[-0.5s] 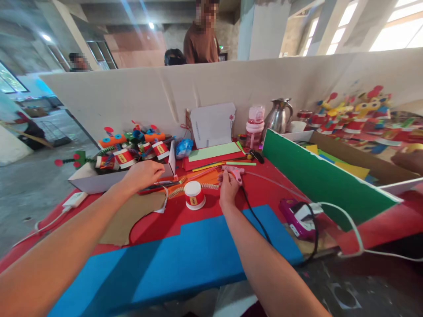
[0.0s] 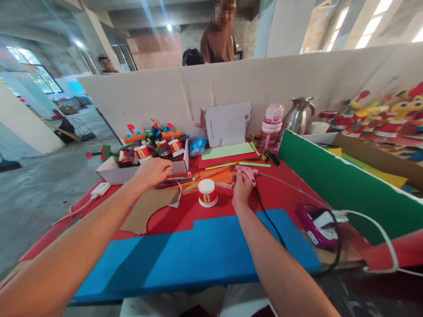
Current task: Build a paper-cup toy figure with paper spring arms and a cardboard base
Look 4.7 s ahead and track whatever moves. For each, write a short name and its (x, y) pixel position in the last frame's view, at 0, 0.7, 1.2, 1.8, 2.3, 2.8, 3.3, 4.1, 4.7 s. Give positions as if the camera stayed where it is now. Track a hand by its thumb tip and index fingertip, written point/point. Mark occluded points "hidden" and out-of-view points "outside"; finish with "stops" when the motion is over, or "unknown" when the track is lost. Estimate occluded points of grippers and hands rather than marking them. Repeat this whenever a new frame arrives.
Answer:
small orange-yellow paper piece: hidden hidden hidden hidden hidden hidden (189, 170) (193, 176) (199, 186)
left hand: (170, 167)/(170, 170) (184, 172)/(187, 172) (194, 173)/(193, 173) (189, 169)/(190, 167) (186, 171)/(188, 172) (196, 172)/(200, 167) (192, 169)/(190, 169) (197, 183)/(195, 177) (193, 183)/(197, 175)
right hand: (239, 170)/(233, 175) (239, 169)/(233, 175) (238, 169)/(232, 175) (237, 169)/(232, 176) (238, 168)/(232, 175) (237, 168)/(232, 175) (238, 167)/(234, 174) (213, 173)/(211, 179) (203, 187)/(203, 192)

